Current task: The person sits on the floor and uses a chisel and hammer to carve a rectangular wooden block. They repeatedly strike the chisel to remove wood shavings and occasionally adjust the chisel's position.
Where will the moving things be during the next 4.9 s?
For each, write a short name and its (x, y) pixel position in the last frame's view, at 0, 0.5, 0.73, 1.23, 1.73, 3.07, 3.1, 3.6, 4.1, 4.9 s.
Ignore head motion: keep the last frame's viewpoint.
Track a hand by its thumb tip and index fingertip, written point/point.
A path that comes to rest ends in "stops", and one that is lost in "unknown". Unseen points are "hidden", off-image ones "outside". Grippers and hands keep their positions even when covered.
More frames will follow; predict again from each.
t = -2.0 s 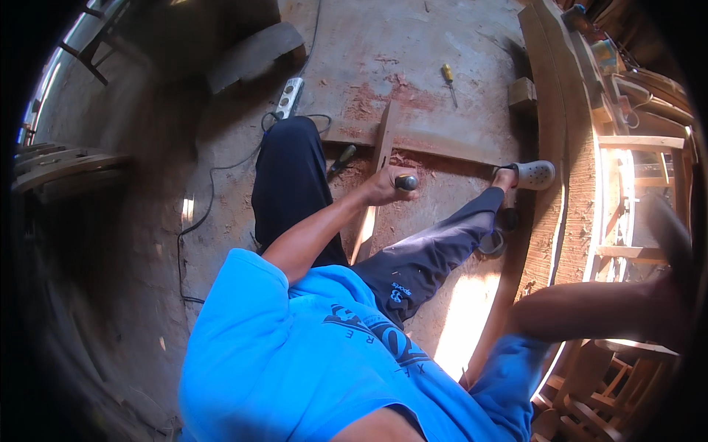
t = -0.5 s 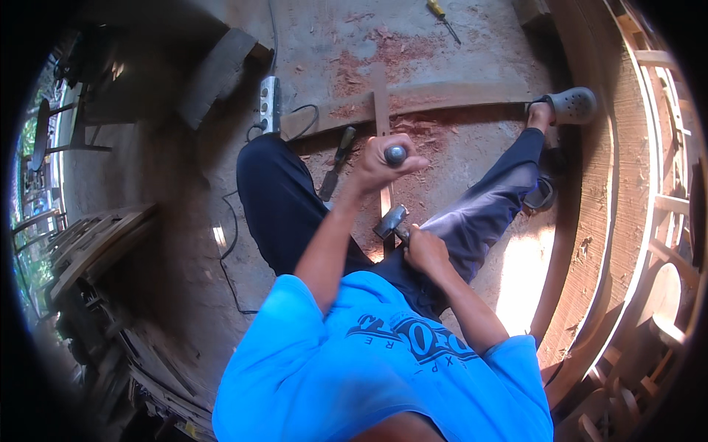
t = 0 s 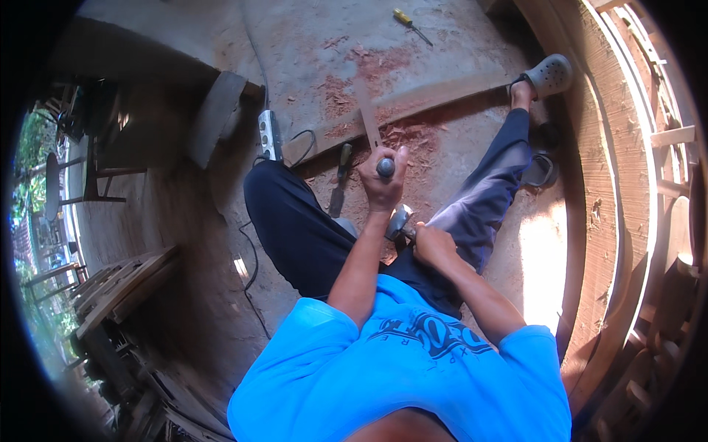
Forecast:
chisel with black and yellow handle: (385, 167) (386, 168) (383, 172) (390, 165) (334, 164) (328, 180) (324, 184) (345, 174) (365, 164) (379, 160)
short steel-headed hammer: (403, 227) (402, 229) (402, 228) (401, 228) (403, 228) (259, 115) (246, 132) (259, 144) (362, 151) (445, 74)
left hand: (402, 151)/(397, 162) (411, 177)/(397, 174) (404, 157)/(397, 168) (428, 155)/(398, 145) (323, 143)/(323, 147) (337, 173)/(339, 168) (335, 172)/(336, 163) (368, 166)/(365, 155) (384, 159)/(381, 155) (403, 156)/(396, 161)
right hand: (423, 242)/(424, 235) (424, 242)/(424, 236) (423, 242)/(423, 236) (422, 239)/(422, 236) (423, 243)/(423, 237) (338, 159)/(333, 131) (323, 168)/(316, 141) (326, 173)/(320, 150) (399, 174)/(399, 162) (458, 146)/(459, 129)

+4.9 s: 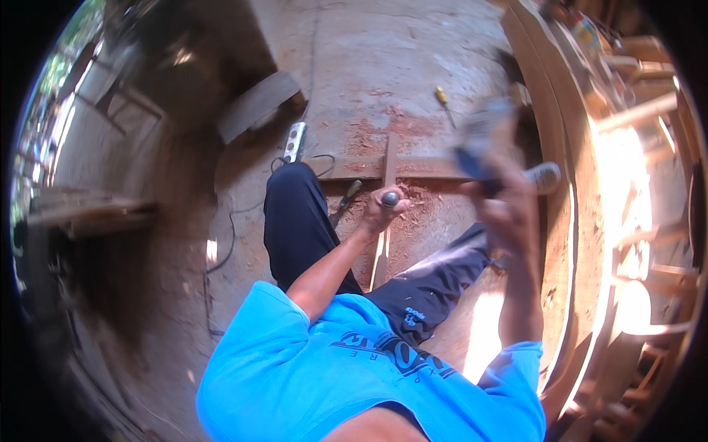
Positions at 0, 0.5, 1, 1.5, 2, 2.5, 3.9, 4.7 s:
chisel with black and yellow handle: (389, 199) (393, 201) (396, 202) (390, 204) (387, 204) (387, 202) (388, 203) (365, 200)
short steel-headed hammer: (480, 146) (400, 204) (456, 199) (401, 262) (377, 265) (376, 264) (383, 256) (390, 250)
left hand: (410, 203)/(403, 205) (414, 206)/(408, 197) (413, 211)/(408, 206) (412, 202)/(403, 207) (405, 210)/(398, 210) (409, 200)/(399, 204) (407, 217)/(397, 214) (384, 216)/(387, 205)
right hand: (473, 191)/(476, 182) (420, 222)/(419, 206) (453, 191)/(455, 180) (408, 282)/(414, 274) (391, 284)/(395, 277) (391, 282)/(392, 276) (389, 278)/(396, 274) (377, 179)/(382, 202)

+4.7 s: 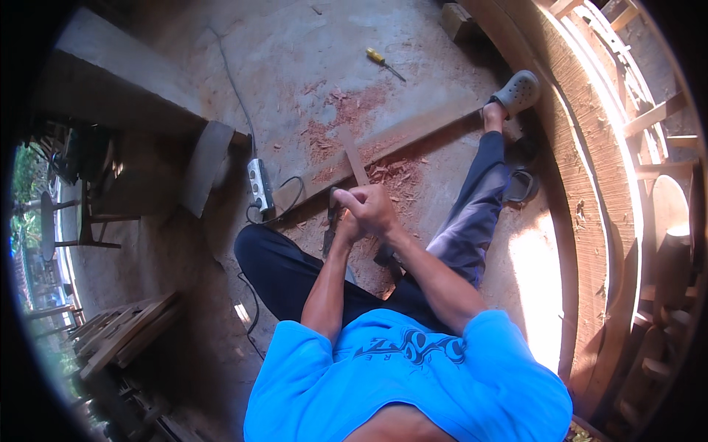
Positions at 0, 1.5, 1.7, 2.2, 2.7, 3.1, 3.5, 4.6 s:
chisel with black and yellow handle: (344, 211) (391, 183) (414, 213) (404, 205) (403, 204) (393, 202) (382, 213) (380, 204)
short steel-headed hammer: (387, 257) (398, 254) (412, 270) (422, 273) (419, 272) (437, 261) (451, 239) (458, 248)
left hand: (374, 211)/(372, 199) (418, 188)/(410, 173) (433, 220)/(429, 208) (432, 209)/(416, 203) (429, 209)/(416, 200) (413, 206)/(405, 199) (402, 218)/(393, 209) (398, 208)/(389, 200)
right hand: (339, 193)/(358, 210) (406, 271)/(415, 259) (407, 274)/(417, 268) (409, 277)/(419, 262) (410, 277)/(417, 261) (427, 273)/(433, 263) (430, 257)/(435, 245) (415, 260)/(415, 238)

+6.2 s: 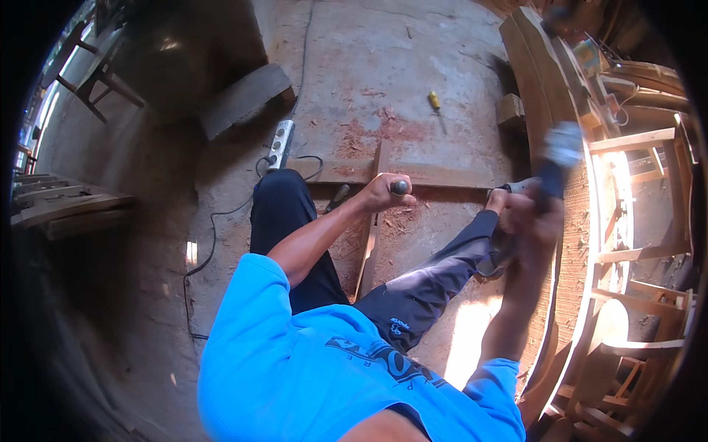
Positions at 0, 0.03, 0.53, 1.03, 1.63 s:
short steel-headed hammer: (555, 166) (598, 180) (416, 174) (626, 163) (378, 261)
left hand: (417, 197)/(407, 192) (418, 195)/(407, 191) (415, 191)/(412, 187) (413, 190)/(406, 187) (412, 183)/(397, 181)
right hand: (518, 200)/(522, 195) (547, 200)/(550, 197) (439, 175)/(445, 165) (556, 141)/(567, 108) (375, 281)/(390, 278)

